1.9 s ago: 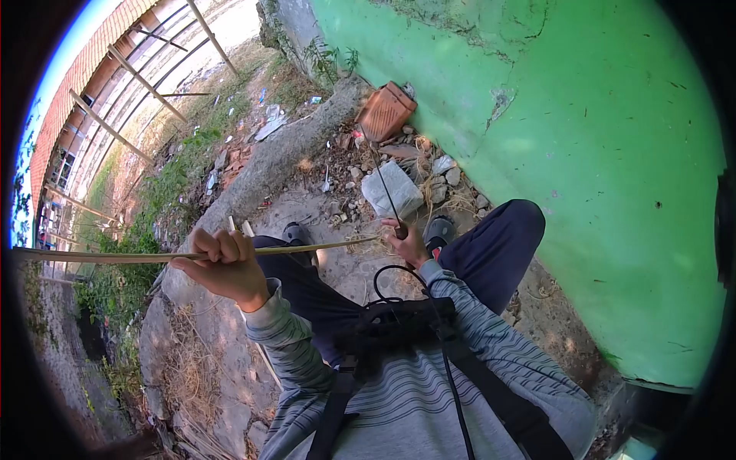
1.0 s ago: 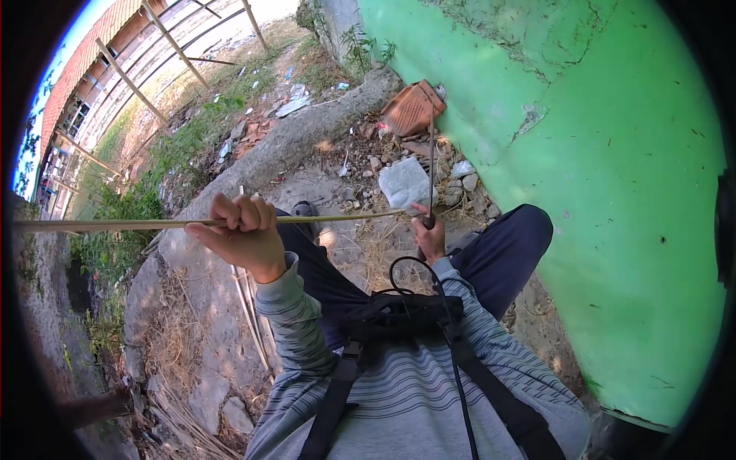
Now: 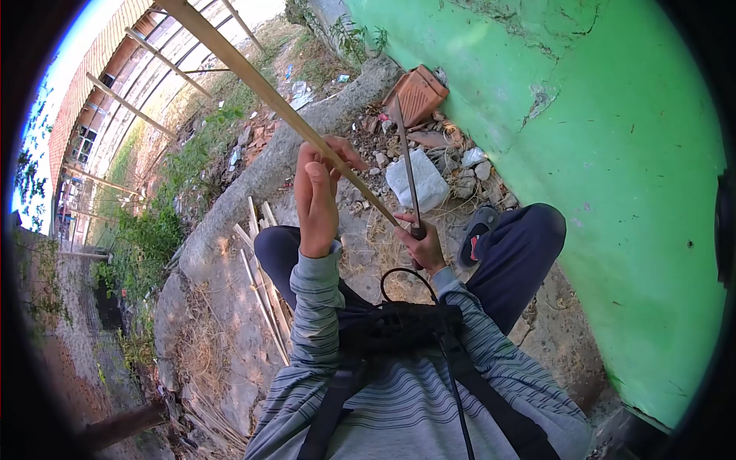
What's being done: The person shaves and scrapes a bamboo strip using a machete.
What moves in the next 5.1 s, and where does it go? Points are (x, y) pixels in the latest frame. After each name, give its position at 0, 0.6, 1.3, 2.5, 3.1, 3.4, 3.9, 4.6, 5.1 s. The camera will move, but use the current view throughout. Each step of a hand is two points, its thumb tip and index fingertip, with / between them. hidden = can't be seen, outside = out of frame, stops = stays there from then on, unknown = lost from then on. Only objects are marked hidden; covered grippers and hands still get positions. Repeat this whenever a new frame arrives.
long thin bamboo strip: (287, 115) (272, 118) (284, 113) (268, 127) (266, 123) (262, 130) (264, 125) (259, 124) (258, 124)
machete with dark wooden handle: (411, 184) (410, 177) (383, 184) (366, 187) (366, 191) (360, 184) stops
left hand: (311, 161)/(340, 146) (352, 166)/(344, 147) (316, 125)/(343, 130) (279, 146)/(317, 169) (284, 132)/(315, 165) (271, 136)/(306, 160) (285, 129)/(309, 158) (285, 131)/(311, 158) (286, 133)/(312, 164)
right hand: (398, 232)/(396, 219) (411, 218)/(400, 218) (410, 204)/(408, 234) (388, 195)/(401, 227) (386, 200)/(400, 229) (385, 197)/(395, 228) (378, 188)/(391, 223) (372, 185)/(386, 218) (368, 183)/(384, 216)

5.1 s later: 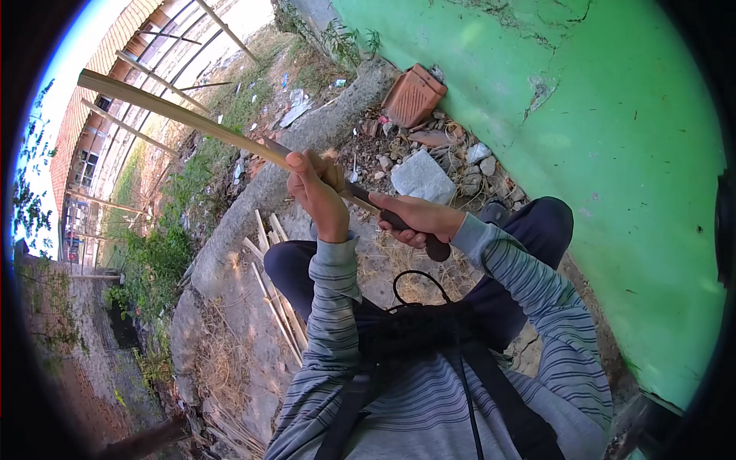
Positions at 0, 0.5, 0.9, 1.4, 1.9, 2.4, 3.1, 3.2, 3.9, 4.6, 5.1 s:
long thin bamboo strip: (255, 147) (254, 150) (254, 150) (256, 157) (247, 183) (250, 173) (245, 154) (243, 155) (251, 149) (252, 152) (246, 159)
machete with dark wooden handle: (360, 194) (357, 194) (362, 197) (373, 207) (398, 199) (382, 204) (346, 197) (346, 197) (360, 197) (374, 205) (382, 216)
left hand: (285, 155)/(314, 183) (282, 158)/(311, 183) (282, 158)/(312, 184) (278, 166)/(311, 186) (255, 173)/(292, 199) (247, 183)/(287, 178) (252, 165)/(289, 175) (251, 165)/(287, 176) (260, 162)/(298, 168) (261, 165)/(297, 175) (255, 172)/(293, 180)
right hand: (374, 196)/(392, 228) (373, 196)/(389, 228) (378, 200)/(395, 229) (390, 211)/(405, 236) (403, 230)/(418, 234) (399, 209)/(408, 239) (355, 198)/(366, 235) (354, 196)/(365, 233) (369, 200)/(384, 230) (382, 206)/(396, 235) (393, 217)/(404, 243)

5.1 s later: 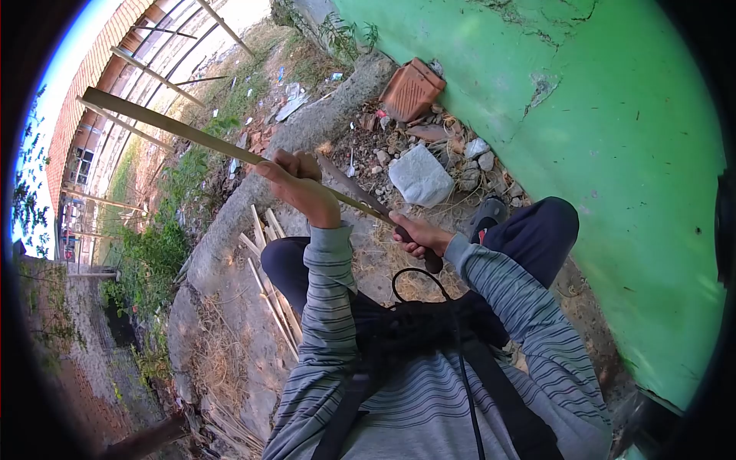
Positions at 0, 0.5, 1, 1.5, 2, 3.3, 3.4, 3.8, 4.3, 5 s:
long thin bamboo strip: (244, 155) (244, 162) (238, 177) (248, 189) (243, 192) (254, 201) (250, 204) (244, 210) (236, 211) (237, 215)
machete with dark wooden handle: (382, 212) (387, 215) (397, 227) (423, 233) (416, 236) (389, 227) (388, 227) (391, 231) (376, 226) (398, 227)
left hand: (253, 168)/(292, 176) (248, 172)/(287, 180) (237, 185)/(276, 187) (225, 190)/(262, 185) (243, 192)/(268, 189) (258, 204)/(288, 210) (250, 207)/(281, 214) (247, 215)/(277, 220) (247, 221)/(282, 225) (261, 222)/(295, 226)
right hand: (393, 213)/(404, 239) (398, 219)/(404, 245) (397, 250)/(409, 256) (419, 252)/(426, 257) (411, 252)/(416, 259) (399, 260)/(402, 265) (399, 261)/(403, 267) (400, 261)/(404, 266) (392, 259)/(395, 262) (404, 256)/(408, 263)

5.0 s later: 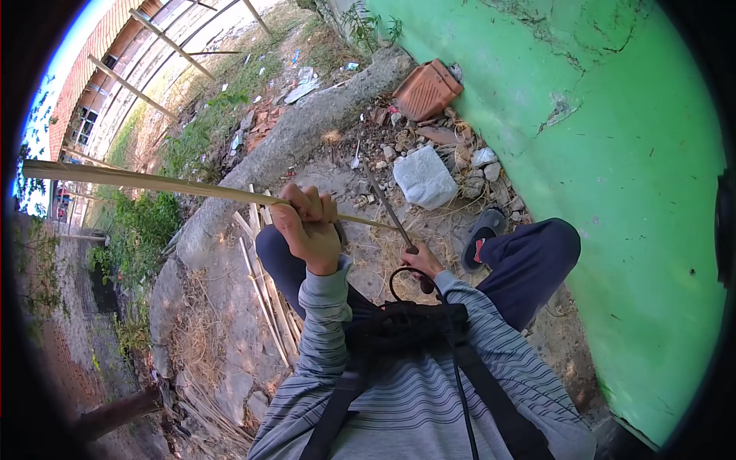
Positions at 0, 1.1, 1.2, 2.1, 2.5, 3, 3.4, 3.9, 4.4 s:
long thin bamboo strip: (241, 195) (260, 225) (258, 228) (272, 221) (273, 206) (266, 209) (277, 173) (268, 163) (273, 161)
machete with dark wooden handle: (399, 227) (416, 235) (416, 236) (415, 232) (416, 228) (415, 231) (414, 232) (400, 218) (392, 213)
left hand: (267, 206)/(301, 214) (278, 232)/(315, 238) (289, 242)/(321, 241) (353, 214)/(338, 189) (376, 216)/(374, 212) (384, 217)/(368, 222) (361, 195)/(375, 209) (342, 190)/(357, 204) (354, 188)/(364, 201)

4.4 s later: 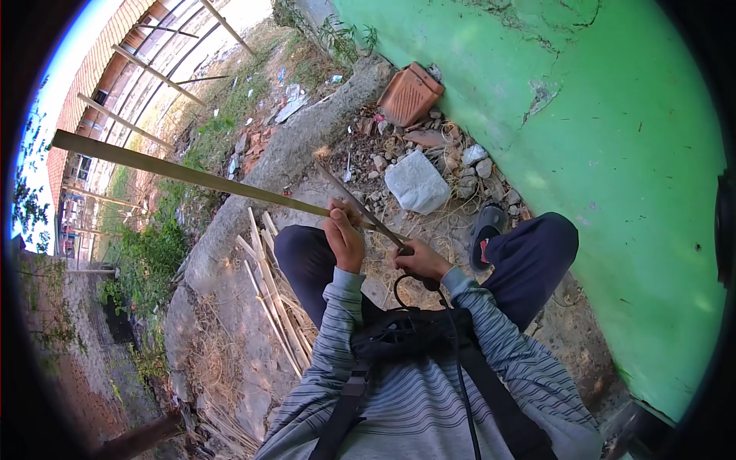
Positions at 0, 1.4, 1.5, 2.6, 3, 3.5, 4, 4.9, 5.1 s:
long thin bamboo strip: (253, 192) (250, 204) (250, 203) (246, 218) (242, 225) (239, 226) (248, 235) (288, 296) (296, 295)
machete with dark wooden handle: (379, 225) (378, 224) (384, 226) (404, 244) (407, 248) (402, 244) (415, 251) (407, 239) (398, 231)
left hand: (331, 209)/(345, 218) (329, 210)/(345, 227) (331, 211)/(345, 227) (308, 220)/(327, 235) (297, 223)/(316, 238) (293, 225)/(313, 239) (314, 233)/(323, 234) (385, 266)/(376, 261) (376, 258)/(371, 257)
right hand: (395, 262)/(398, 263) (393, 260)/(398, 264) (396, 259)/(402, 264) (407, 265)/(413, 271) (410, 267)/(414, 271) (408, 267)/(414, 271) (418, 269)/(423, 275) (419, 266)/(424, 267) (414, 260)/(419, 260)

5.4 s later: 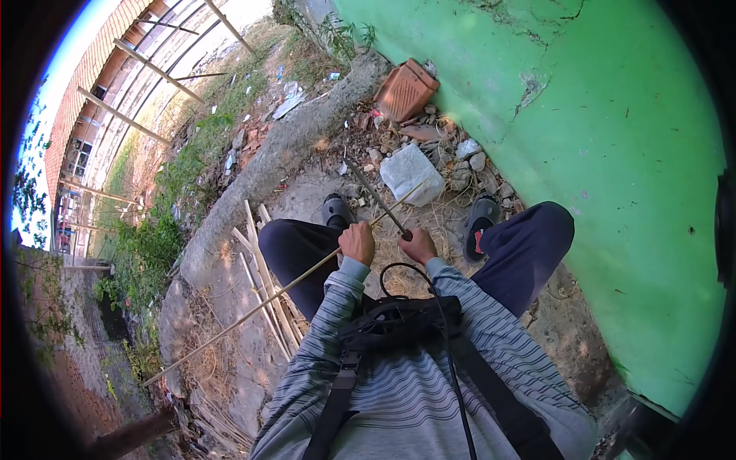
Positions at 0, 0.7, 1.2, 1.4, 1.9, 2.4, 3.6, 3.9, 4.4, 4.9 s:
long thin bamboo strip: (293, 283) (293, 289) (295, 298) (296, 297) (296, 298) (297, 299) (301, 304) stops
machete with dark wooden handle: (385, 209) (377, 211) (394, 211) (390, 212) (374, 203) (384, 199) (389, 194) (375, 198) (369, 203) (385, 195)
right hand: (400, 238)/(406, 239) (398, 239)/(405, 241) (402, 233)/(410, 235) (400, 231)/(408, 234) (397, 232)/(403, 230) (399, 226)/(406, 225) (407, 222)/(414, 223) (401, 222)/(405, 223) (399, 225)/(405, 224) (408, 220)/(413, 219)

